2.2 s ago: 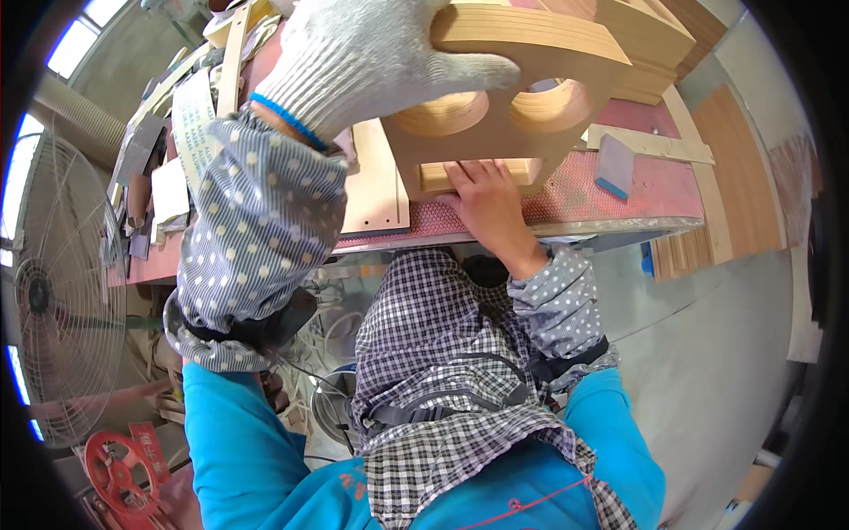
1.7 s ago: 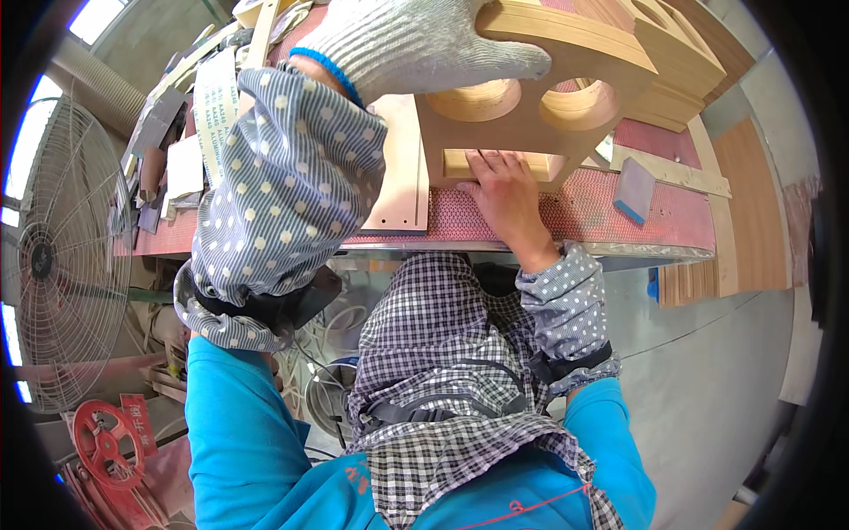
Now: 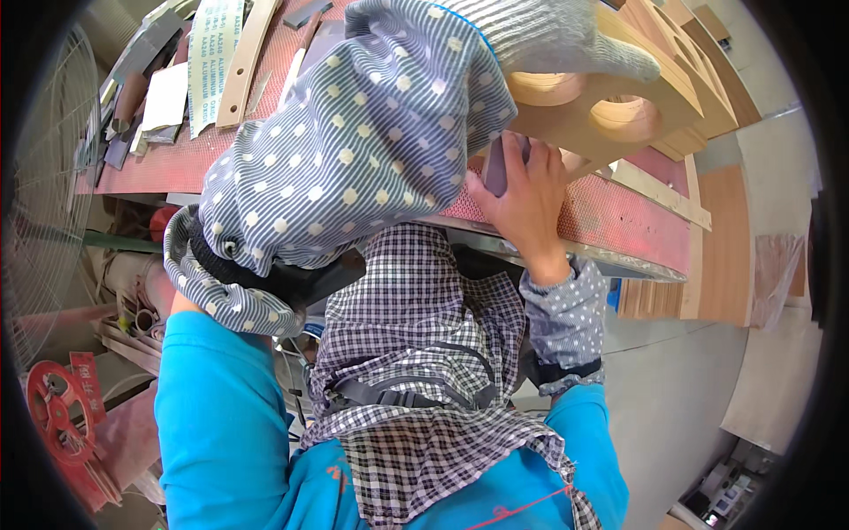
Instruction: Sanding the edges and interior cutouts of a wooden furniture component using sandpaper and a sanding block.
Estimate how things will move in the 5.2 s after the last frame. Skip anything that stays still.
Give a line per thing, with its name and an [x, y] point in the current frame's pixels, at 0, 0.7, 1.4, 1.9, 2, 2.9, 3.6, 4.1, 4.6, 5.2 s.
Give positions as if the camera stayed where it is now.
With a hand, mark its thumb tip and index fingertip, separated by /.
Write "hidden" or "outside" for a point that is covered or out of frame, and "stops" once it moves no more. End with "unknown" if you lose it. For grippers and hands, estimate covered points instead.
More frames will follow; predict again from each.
stack of wooden panels with cutouts: [584, 99] [587, 100] [578, 108] [584, 110] [577, 110] [581, 112] [586, 111] [577, 107] [559, 103] [545, 102]
purple and blue sanding block: [501, 166] [488, 160] [475, 154] [480, 160] [479, 149] [502, 152] hidden hidden hidden hidden
left hand: [641, 66]/[545, 21] [650, 52]/[546, 6] [656, 45]/[555, 3] [655, 45]/[556, 7] [642, 37]/[545, 5] [698, 88]/[594, 25] [659, 73]/[588, 10] [608, 49]/outside [587, 7]/outside outside
right hand: [476, 175]/[507, 132] [449, 171]/[480, 124] [445, 170]/[473, 127] [440, 183]/[469, 124] [437, 183]/[470, 120] [459, 171]/[492, 117] [480, 152]/[487, 126] [497, 145]/[497, 144] [500, 135]/[498, 138] [495, 148]/[501, 139]

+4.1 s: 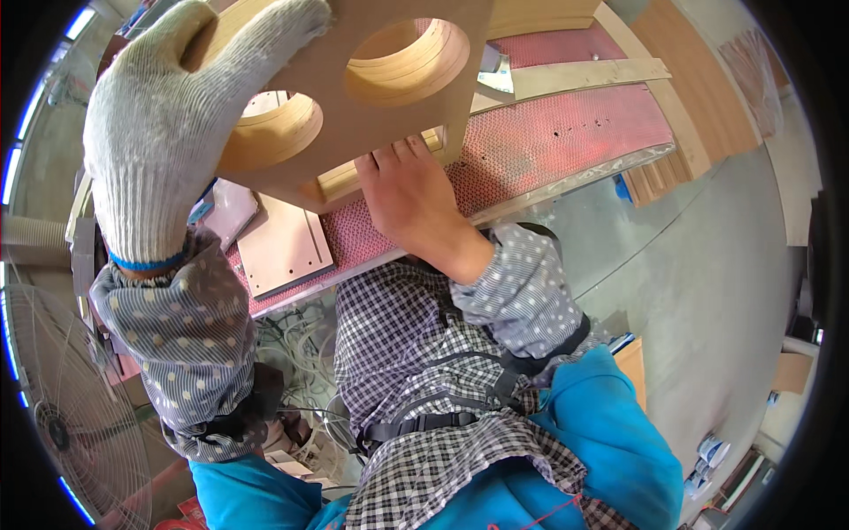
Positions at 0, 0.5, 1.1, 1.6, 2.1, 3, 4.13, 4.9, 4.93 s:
stack of wooden panels with cutouts: [342, 106] [348, 103] [341, 110] [348, 109] [351, 107] [354, 113] [339, 96] [348, 133] [346, 135]
left hand: [304, 27]/[240, 22] [261, 9]/[220, 32] [247, 21]/[208, 44] [259, 11]/[222, 35] [271, 13]/[234, 42] [270, 26]/[234, 23] outside/[253, 39] [389, 21]/[270, 49] [381, 26]/[265, 52]
right hand: [366, 159]/[369, 155] [367, 145]/[371, 146] [373, 158]/[377, 144] [376, 159]/[377, 146] [377, 170]/[376, 149] [374, 174]/[370, 155] [381, 163]/[369, 131] [389, 156]/[396, 152] [386, 158]/[391, 153]

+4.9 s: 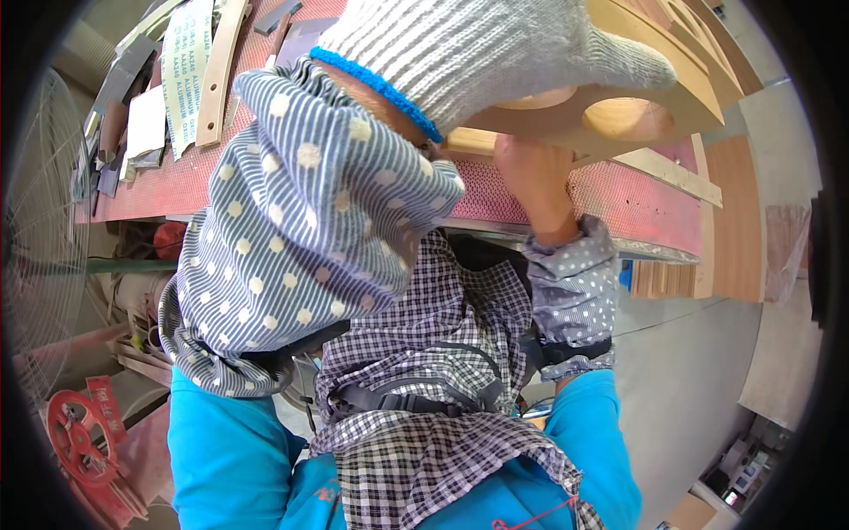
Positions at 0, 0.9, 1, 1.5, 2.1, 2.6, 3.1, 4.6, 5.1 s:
stack of wooden panels with cutouts: [577, 113] [576, 98] [566, 99] [576, 100] [571, 98] [574, 91] [560, 73] [545, 84] [593, 108]
left hand: [668, 81]/[554, 3] [662, 45]/outside [660, 43]/outside [640, 35]/outside [634, 34]/outside [601, 32]/outside [499, 13]/outside [491, 55]/[478, 7] [587, 84]/[551, 35]
right hand: [494, 144]/[499, 142] [629, 183]/[650, 166] [621, 184]/[645, 165] [473, 187]/[495, 143] [497, 173]/[514, 132] [448, 175]/[468, 134] [483, 181]/[508, 140] [500, 159]/[567, 100] [522, 166]/[599, 127]

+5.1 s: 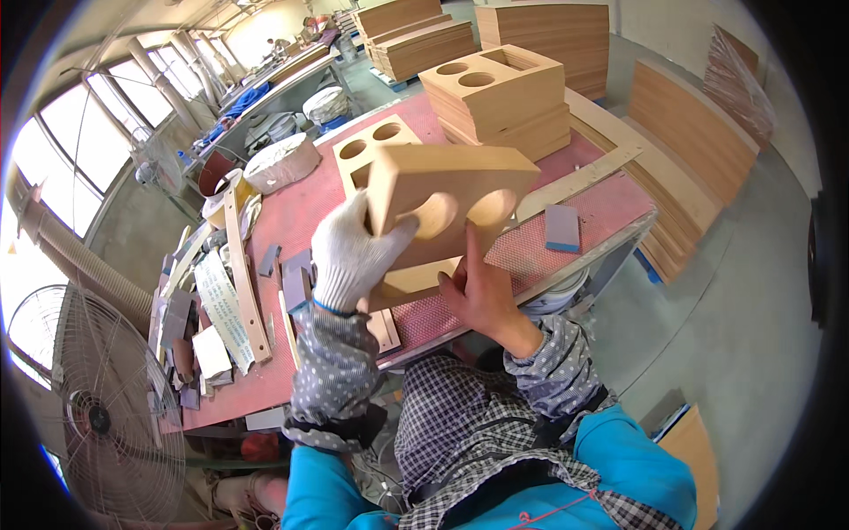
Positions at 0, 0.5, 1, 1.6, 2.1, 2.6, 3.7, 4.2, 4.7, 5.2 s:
stack of wooden panels with cutouts: [448, 219] [457, 238] [443, 240] [430, 246] stops
white knit glove with blue cuff: hidden hidden hidden [400, 318] [479, 384] [476, 379] [485, 368] [491, 360] [500, 354] [483, 372]
left hand: [413, 223]/[387, 209] [473, 221]/[428, 203] [433, 221]/[402, 196] [370, 235]/[391, 231] [453, 368]/[457, 353] [456, 378]/[464, 378] [441, 371]/[437, 368] [490, 396]/[479, 391] [452, 370]/[450, 377] [486, 377]/[491, 369]
right hand: [442, 283]/[466, 223] [459, 299]/[475, 260] [465, 297]/[475, 263] [470, 310]/[464, 291] [494, 387]/[479, 351] [492, 370]/[487, 352] [518, 346]/[501, 344] [518, 348]/[496, 345] [541, 332]/[530, 331] [492, 373]/[484, 372]

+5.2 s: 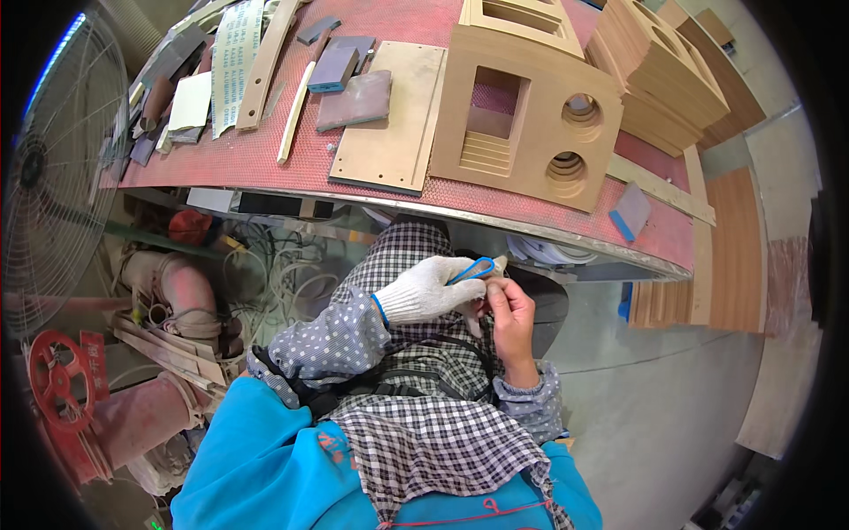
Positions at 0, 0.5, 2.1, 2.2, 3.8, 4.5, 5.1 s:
white knit glove with blue cuff: [480, 281] [488, 280] [516, 271] [518, 269] [473, 268] [481, 277] hidden
left hand: [486, 291]/[489, 284] [484, 273]/[472, 258] [506, 309]/[503, 298] [509, 308]/[505, 296] [449, 273]/[453, 264] [511, 346]/[528, 341] [471, 56]/[421, 36]
right hand: [487, 288]/[477, 281] [492, 296]/[495, 291] [519, 269]/[512, 260] [519, 266]/[515, 257] [444, 271]/[461, 242] [456, 245]/[445, 254] [503, 223]/[517, 214]

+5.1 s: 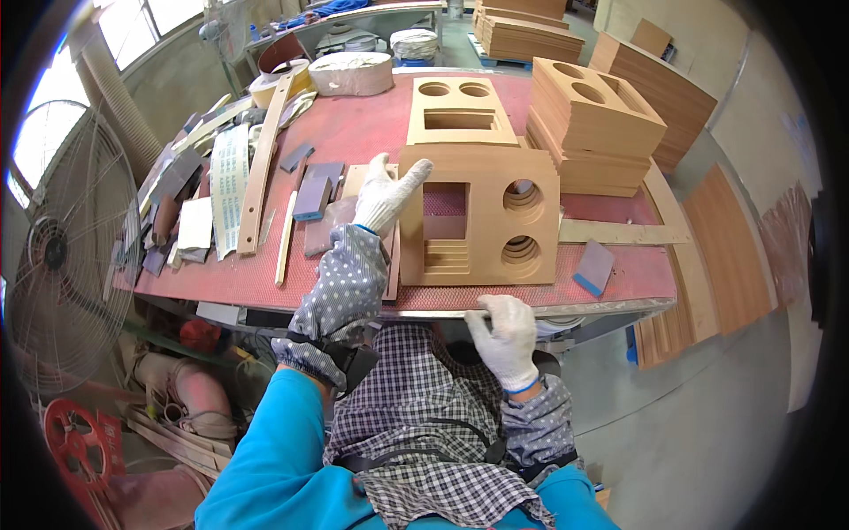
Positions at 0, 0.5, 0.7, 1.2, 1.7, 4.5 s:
stack of wooden panels with cutouts: [478, 219] [499, 211] [491, 222] [490, 231] [500, 231] [483, 225]
left hand: [424, 170]/[383, 157] [457, 179]/[421, 152] [435, 203]/[407, 178] [436, 220]/[418, 168] [452, 212]/[448, 182] [373, 182]/[374, 113]
right hand: [475, 312]/[486, 302] [457, 297]/[468, 288] [461, 301]/[467, 286] [542, 311]/[568, 283] [550, 267]/[559, 247] [521, 252]/[532, 231]

